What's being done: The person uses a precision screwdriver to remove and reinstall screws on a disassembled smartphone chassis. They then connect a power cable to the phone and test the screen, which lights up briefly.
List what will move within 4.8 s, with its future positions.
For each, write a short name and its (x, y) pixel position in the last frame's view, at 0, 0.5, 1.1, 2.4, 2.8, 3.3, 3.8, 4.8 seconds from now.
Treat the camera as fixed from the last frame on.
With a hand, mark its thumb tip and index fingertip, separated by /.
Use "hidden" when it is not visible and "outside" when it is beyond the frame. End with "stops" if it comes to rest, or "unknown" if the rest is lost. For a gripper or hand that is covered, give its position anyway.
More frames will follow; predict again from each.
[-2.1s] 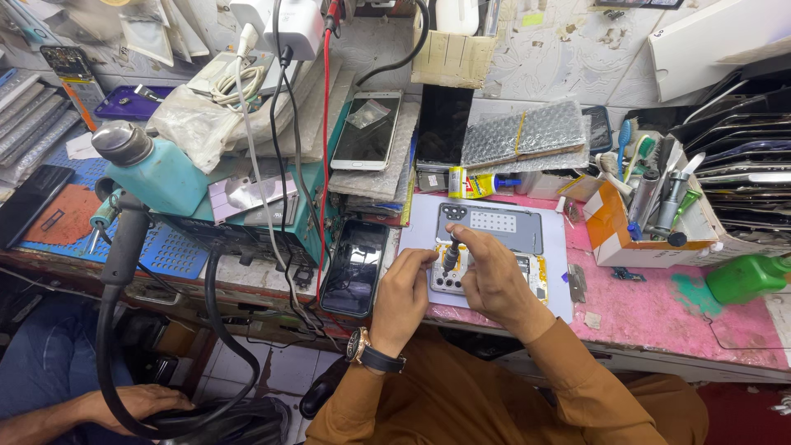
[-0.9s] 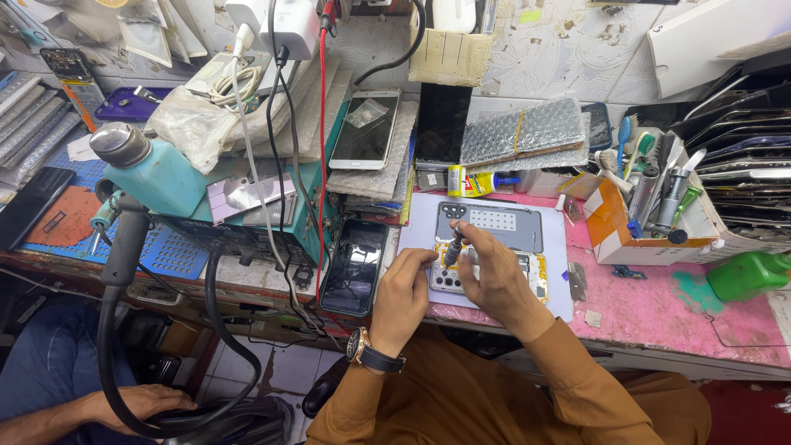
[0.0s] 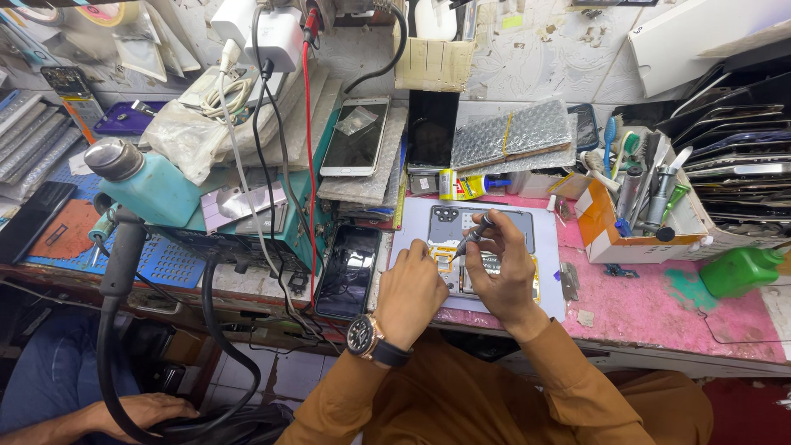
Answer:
gray precision screwdriver: (468, 240) (472, 238) (483, 231) (441, 257) (437, 260) (430, 263) stops
left hand: (437, 284)/(428, 281) (441, 287)/(429, 282) (450, 227)/(444, 227) (429, 300)/(423, 271) stops
right hand: (470, 243)/(493, 212) (474, 243)/(498, 211) (482, 236)/(510, 204) (441, 275)/(453, 240) (436, 280)/(447, 244) (438, 278)/(427, 248) (425, 275)/(432, 248) (431, 274)/(432, 244)

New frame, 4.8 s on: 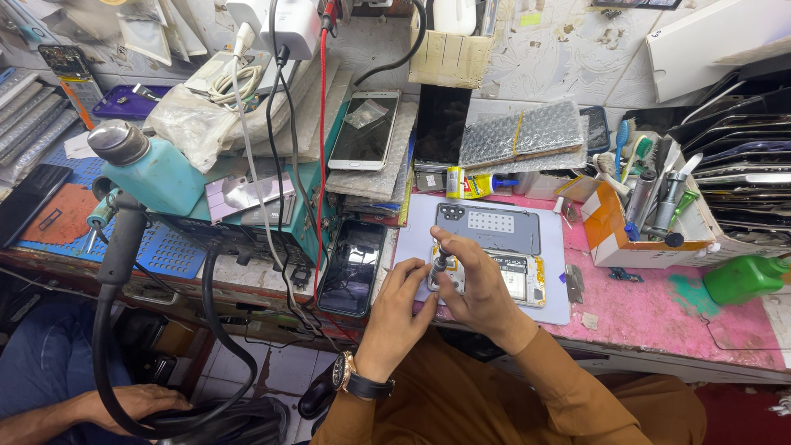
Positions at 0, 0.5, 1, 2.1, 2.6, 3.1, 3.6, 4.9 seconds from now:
gray precision screwdriver: (441, 257) (441, 261) (440, 262) (445, 255) (457, 253) (455, 249) (443, 256) (454, 248)
left hand: (434, 297)/(429, 266) (436, 298)/(431, 267) (434, 297)/(429, 266) (434, 297)/(429, 265) (435, 295)/(428, 267) (431, 292)/(427, 284) stops
right hand: (442, 273)/(446, 243) (452, 273)/(445, 241) (451, 273)/(451, 243) (441, 270)/(455, 236) (447, 260)/(471, 230) (445, 259)/(467, 231) (429, 269)/(450, 243) (448, 261)/(459, 229)

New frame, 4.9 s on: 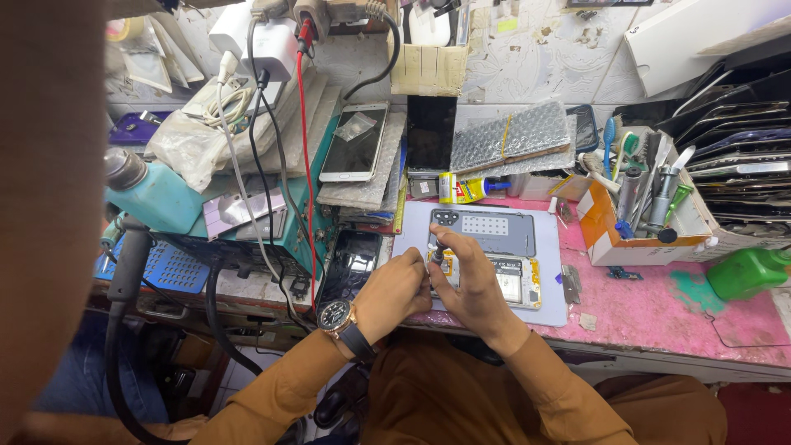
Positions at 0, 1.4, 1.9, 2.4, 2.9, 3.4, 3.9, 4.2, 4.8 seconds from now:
left hand: (426, 297)/(419, 284) (428, 293)/(421, 289) (422, 290)/(413, 287) (422, 292)/(416, 284) (415, 290)/(413, 278) (426, 248)/(429, 228) (421, 241)/(434, 220) (412, 269)/(422, 256) (418, 281)/(421, 267)
right hand: (434, 265)/(439, 233) (454, 265)/(446, 225) (441, 261)/(452, 225) (458, 263)/(447, 222) (444, 261)/(452, 225) (441, 259)/(454, 224) (457, 261)/(451, 224) (434, 261)/(453, 226) (436, 258)/(450, 225)

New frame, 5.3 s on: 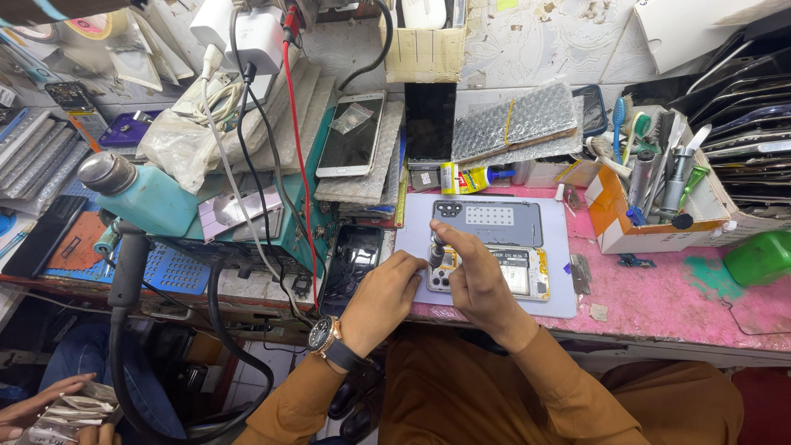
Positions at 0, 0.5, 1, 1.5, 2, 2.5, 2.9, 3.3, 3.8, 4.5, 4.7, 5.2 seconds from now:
gray precision screwdriver: (438, 248) (443, 246) (464, 231) (455, 233) (420, 222) (424, 221) (434, 218) (430, 222) (426, 223) (427, 220) stops
right hand: (458, 265)/(440, 227) (442, 260)/(450, 227) (460, 240)/(480, 220) (449, 243)/(465, 216) (413, 234)/(412, 199) (424, 233)/(421, 198) (432, 223)/(431, 192) (441, 231)/(430, 192) (448, 236)/(425, 200) (446, 231)/(425, 189) (426, 226)/(433, 192) (455, 229)/(438, 189)

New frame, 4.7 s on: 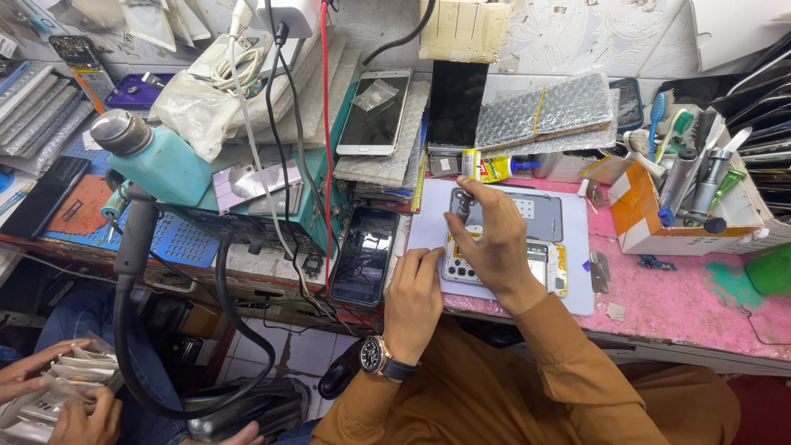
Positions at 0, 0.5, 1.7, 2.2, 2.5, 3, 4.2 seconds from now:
gray precision screwdriver: (461, 206) (460, 209) (504, 190) (512, 190) (516, 188) (474, 195) (454, 208)
left hand: (434, 269)/(440, 247) (433, 268)/(440, 247) (454, 237)/(447, 234) (447, 244)/(440, 237) (461, 220)/(455, 216) (457, 204)/(464, 194) (463, 216)/(460, 176)
right hand: (452, 215)/(465, 179) (482, 220)/(470, 176) (494, 194)/(520, 163) (503, 191)/(532, 163) (502, 191)/(532, 161) (465, 205)/(485, 174) (461, 206)/(453, 180)

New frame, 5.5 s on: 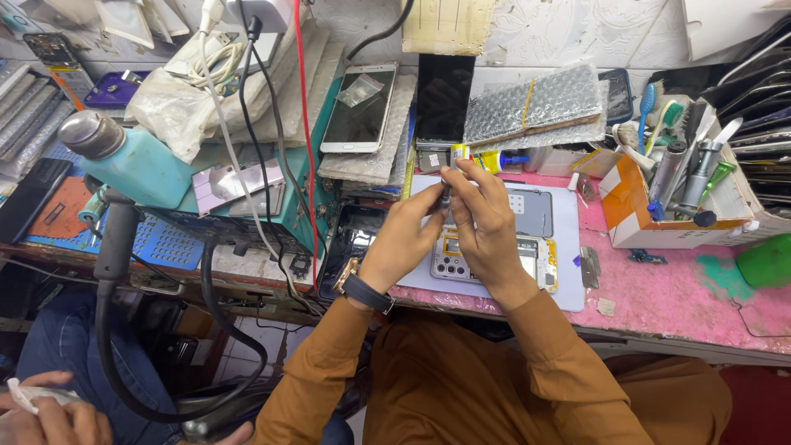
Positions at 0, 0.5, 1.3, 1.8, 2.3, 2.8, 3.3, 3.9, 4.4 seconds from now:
gray precision screwdriver: (444, 200) (448, 202) (439, 210) (441, 204) (454, 201) (502, 181) stops
left hand: (459, 210)/(461, 179) (456, 217)/(463, 184) (445, 228)/(445, 197) (417, 238)/(429, 192) (425, 235)/(428, 224) (443, 223)/(439, 223) (440, 239)/(432, 236) (436, 235)/(433, 230) (442, 237)/(438, 237)
right hand: (453, 197)/(447, 170) (453, 201)/(448, 173) (443, 208)/(436, 184) (444, 202)/(440, 172) (444, 210)/(453, 170) (495, 185)/(528, 150) (495, 187)/(530, 151) (494, 187)/(526, 153) (490, 187)/(521, 152)

